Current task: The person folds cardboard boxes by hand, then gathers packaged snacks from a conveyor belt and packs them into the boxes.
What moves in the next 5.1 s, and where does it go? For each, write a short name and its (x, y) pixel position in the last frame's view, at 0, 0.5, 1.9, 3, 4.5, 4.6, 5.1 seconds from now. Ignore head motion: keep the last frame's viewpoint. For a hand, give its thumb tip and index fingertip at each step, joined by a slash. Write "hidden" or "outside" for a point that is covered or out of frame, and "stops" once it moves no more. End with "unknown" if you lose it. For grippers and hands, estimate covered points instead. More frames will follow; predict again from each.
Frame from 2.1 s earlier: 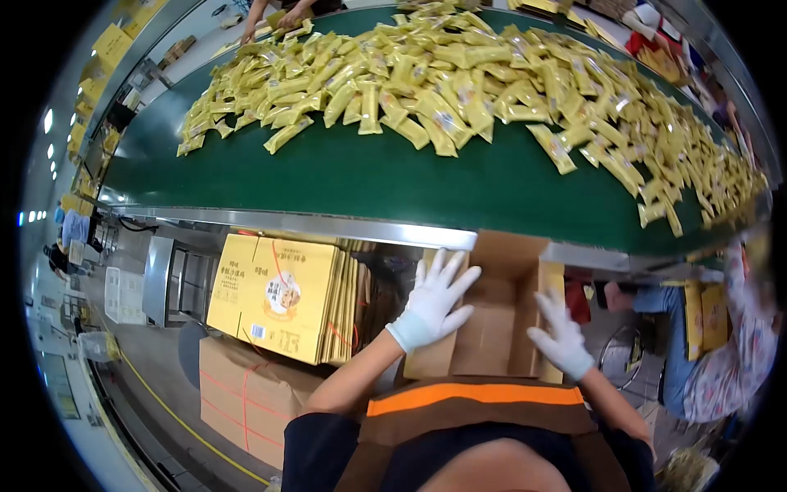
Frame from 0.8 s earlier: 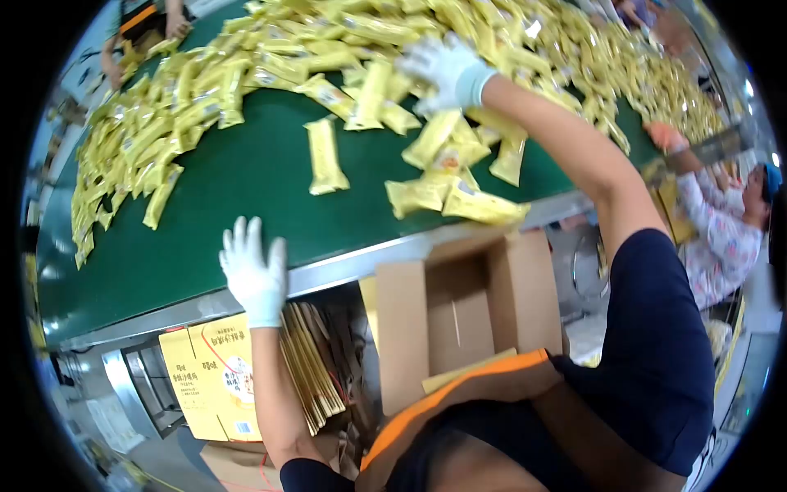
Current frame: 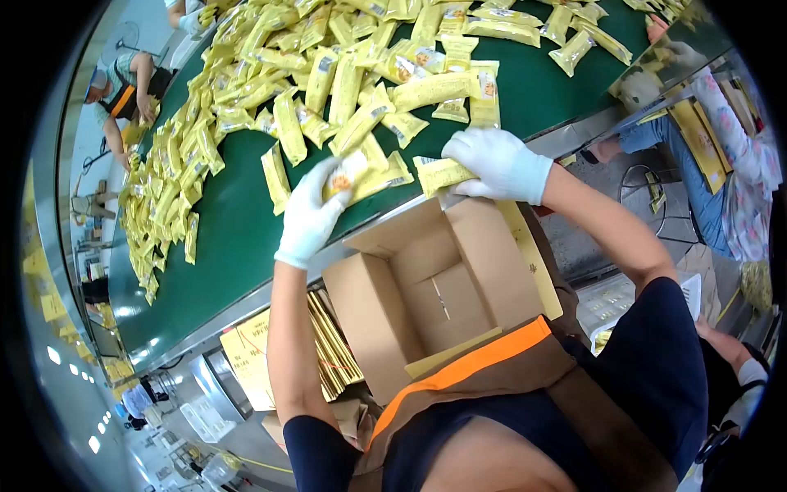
bunch of yellow snack packets: (363, 172) (335, 188) (386, 174) (375, 181) (289, 188) (290, 189) (296, 197)
bunch of yellow snack packets: (449, 173) (419, 112) (485, 145) (493, 144) (472, 136) (470, 131) (492, 106)
left hand: (350, 194)/(337, 160) (337, 211)/(317, 178) (382, 210)/(372, 171) (377, 215)/(350, 153) (303, 212)/(263, 169) (305, 215)/(264, 170) (308, 232)/(267, 176)
right hand: (450, 194)/(455, 161) (427, 130)/(420, 91) (503, 177)/(487, 138) (503, 178)/(486, 116) (487, 174)/(454, 116) (485, 164)/(460, 106) (506, 142)/(481, 75)

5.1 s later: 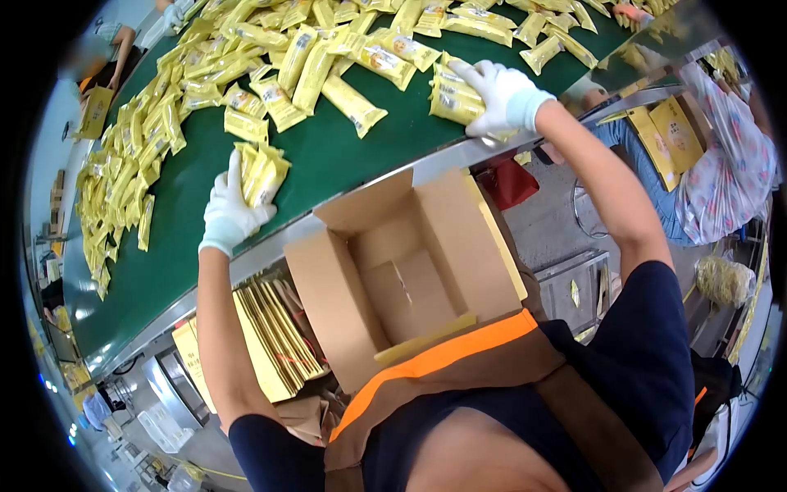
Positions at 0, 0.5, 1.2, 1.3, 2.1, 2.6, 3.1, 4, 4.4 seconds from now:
bunch of yellow snack packets: (259, 175) (381, 252) (397, 248) (400, 250) (392, 248) stops
bunch of yellow snack packets: (461, 96) (387, 315) (411, 325) (413, 325) (414, 302) stops
bunch of yellow snack packets: hidden hidden hidden hidden hidden (314, 182) (263, 166) (260, 106) (289, 114)
bunch of yellow snack packets: hidden hidden hidden hidden hidden (422, 140) (394, 101) (415, 95) (375, 56)
left hand: (269, 211)/(232, 151) (370, 308)/(374, 212) (395, 269)/(405, 222) (399, 264)/(409, 227) (328, 159)/(324, 141) (298, 208)/(302, 167) (261, 190)/(246, 158) (274, 124)/(244, 95) (304, 144)/(276, 103)
right hand: (474, 127)/(455, 65) (410, 319)/(376, 299) (437, 338)/(418, 334) (426, 342)/(412, 331) (348, 108)/(330, 88) (436, 152)/(425, 124) (408, 114)/(409, 88) (421, 118)/(416, 73) (351, 49)/(360, 59)

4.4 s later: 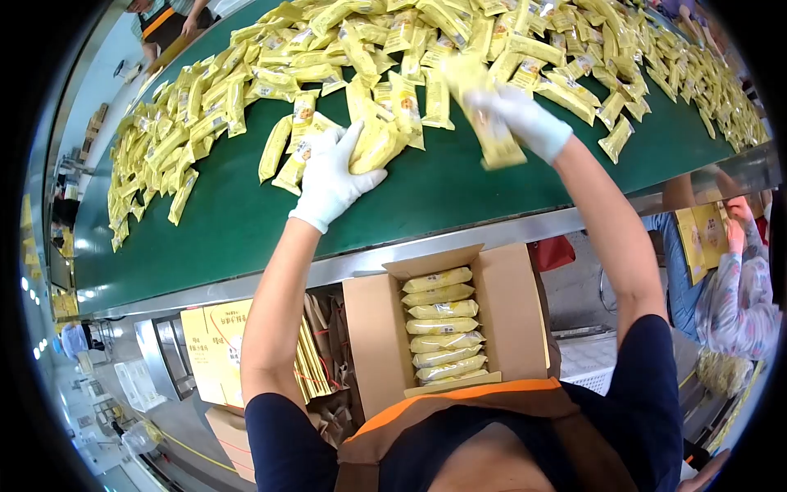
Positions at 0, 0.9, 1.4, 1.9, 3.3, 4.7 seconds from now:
bunch of yellow snack packets: (375, 141) (334, 163) (328, 196) (285, 218) (440, 298) (440, 298)
bunch of yellow snack packets: (484, 113) (502, 150) (506, 173) (539, 185) (448, 356) (448, 356)
bunch of yellow snack packets: hidden hidden hidden hidden (265, 154) (371, 201)
bunch of yellow snack packets: hidden (395, 123) (395, 123) (395, 123) (395, 123) (418, 163)
left hand: (383, 178)/(362, 124) (346, 187)/(313, 133) (349, 221)/(295, 165) (271, 229)/(280, 187) (322, 149)/(315, 117) (374, 231)/(346, 176)
right hand: (464, 98)/(463, 107) (506, 183)/(507, 118) (521, 208)/(504, 139) (579, 149)/(530, 140) (411, 134)/(416, 104) (433, 194)/(420, 158)

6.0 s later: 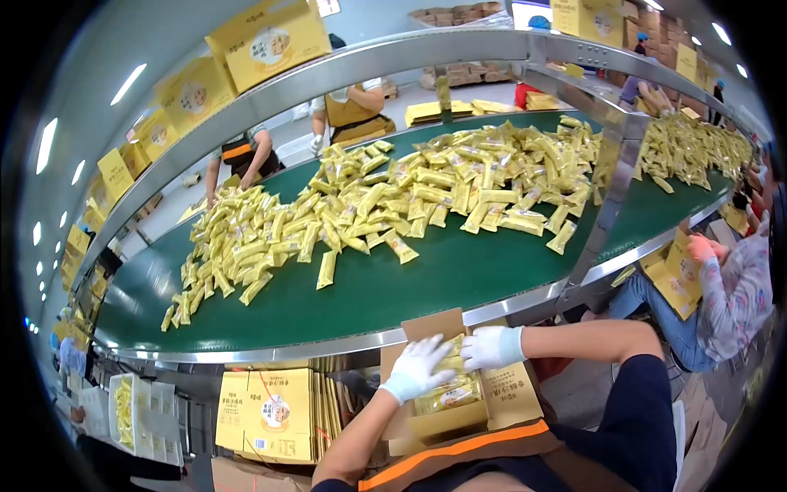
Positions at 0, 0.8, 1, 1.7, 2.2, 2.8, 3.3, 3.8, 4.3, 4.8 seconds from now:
yellow cardboard box: (448, 381) (357, 15) (362, 32) hidden hidden hidden hidden hidden hidden hidden
yellow cardboard box: hidden (441, 386) (441, 386) (452, 396) (450, 395) (450, 385) (453, 406) (439, 398) (438, 391) (446, 391)
left hand: (443, 367)/(441, 338) (420, 390)/(409, 368) (420, 390)/(408, 368) (396, 390)/(381, 379) (358, 404)/(358, 381) (353, 387)/(349, 340) (414, 371)/(435, 355) (386, 359)/(393, 352) (377, 368)/(365, 347) (419, 400)/(399, 365)
right hand: (483, 368)/(470, 370) outside outside (511, 363)/(513, 350) (504, 357)/(512, 312) (456, 371)/(456, 372) (484, 368)/(478, 349) (529, 350)/(514, 348) (458, 422)/(445, 403) (473, 400)/(472, 364)

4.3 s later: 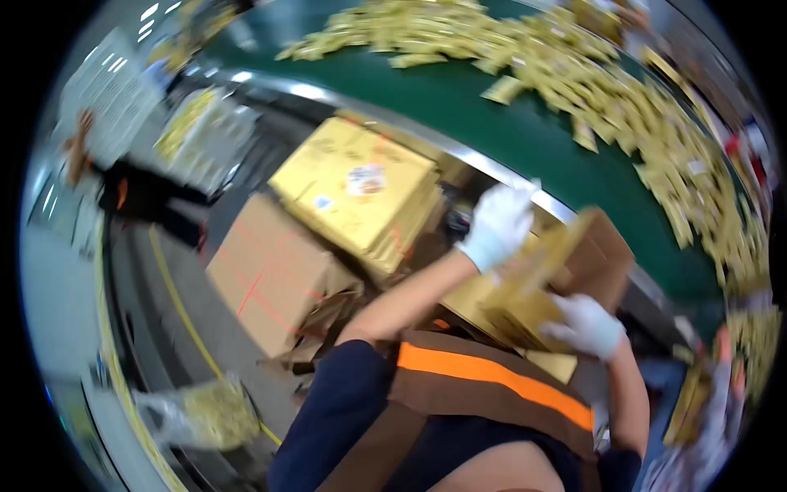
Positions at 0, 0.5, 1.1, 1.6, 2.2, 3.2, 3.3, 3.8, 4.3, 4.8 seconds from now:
yellow cardboard box: (559, 285) (545, 288) (547, 272) stops
bunch of yellow snack packets: hidden hidden (507, 85) (519, 94) (524, 109) (564, 166) (565, 167) (554, 178) (541, 164) (543, 161)
yellow snack packet: hidden hidden hidden hidden hidden (644, 232) (646, 234) (618, 211) (586, 473) hidden
left hand: (526, 215)/(534, 187) (520, 274)/(528, 228) (501, 114)/(489, 90) (514, 111)/(517, 99) (510, 121)/(507, 95) (542, 163)/(564, 153) (543, 162)/(564, 153) (539, 194)/(556, 168) (529, 178)/(542, 153) (531, 180)/(537, 148)
right hand: (545, 328)/(547, 299) (558, 318)/(583, 286) (616, 96)/(623, 96) (563, 114)/(563, 101) (621, 156)/(628, 138) (646, 246)/(654, 232) (652, 243)/(658, 231) (619, 222)/(623, 220) (590, 473)/(597, 471) (674, 239)/(678, 237)

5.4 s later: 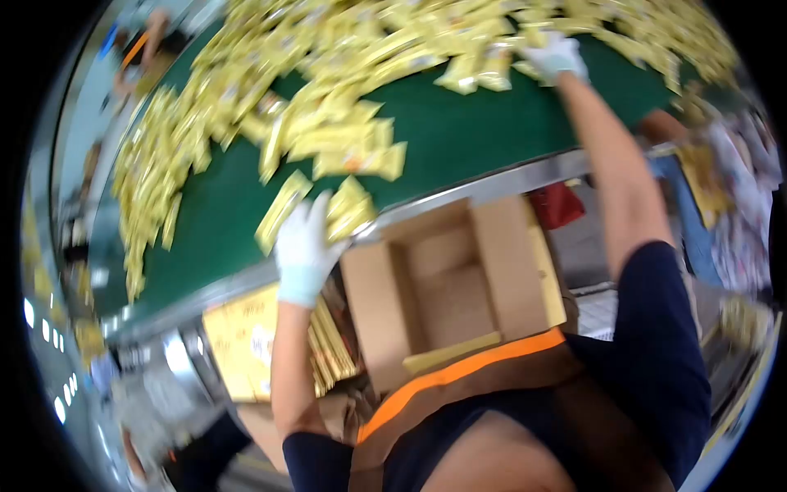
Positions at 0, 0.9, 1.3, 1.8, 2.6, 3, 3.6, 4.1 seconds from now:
bunch of yellow snack packets: (338, 212) (297, 214) (358, 181) (374, 195) (375, 184) (380, 184) (348, 182) (333, 182)
bunch of yellow snack packets: (534, 52) (547, 100) (514, 54) (492, 90) (509, 122) (491, 96) (482, 124) (495, 111)
left hand: (347, 239)/(326, 194) (313, 242)/(270, 201) (359, 222)/(340, 144) (375, 234)/(361, 163) (378, 227)/(359, 152) (381, 229)/(363, 145) (365, 215)/(322, 150) (348, 206)/(304, 149)
right hand: (519, 50)/(545, 35) (549, 119)/(546, 81) (494, 33)/(490, 33) (469, 76)/(480, 73) (524, 162)/(508, 118) (521, 127)/(499, 82) (511, 154)/(483, 105) (504, 139)/(478, 73)

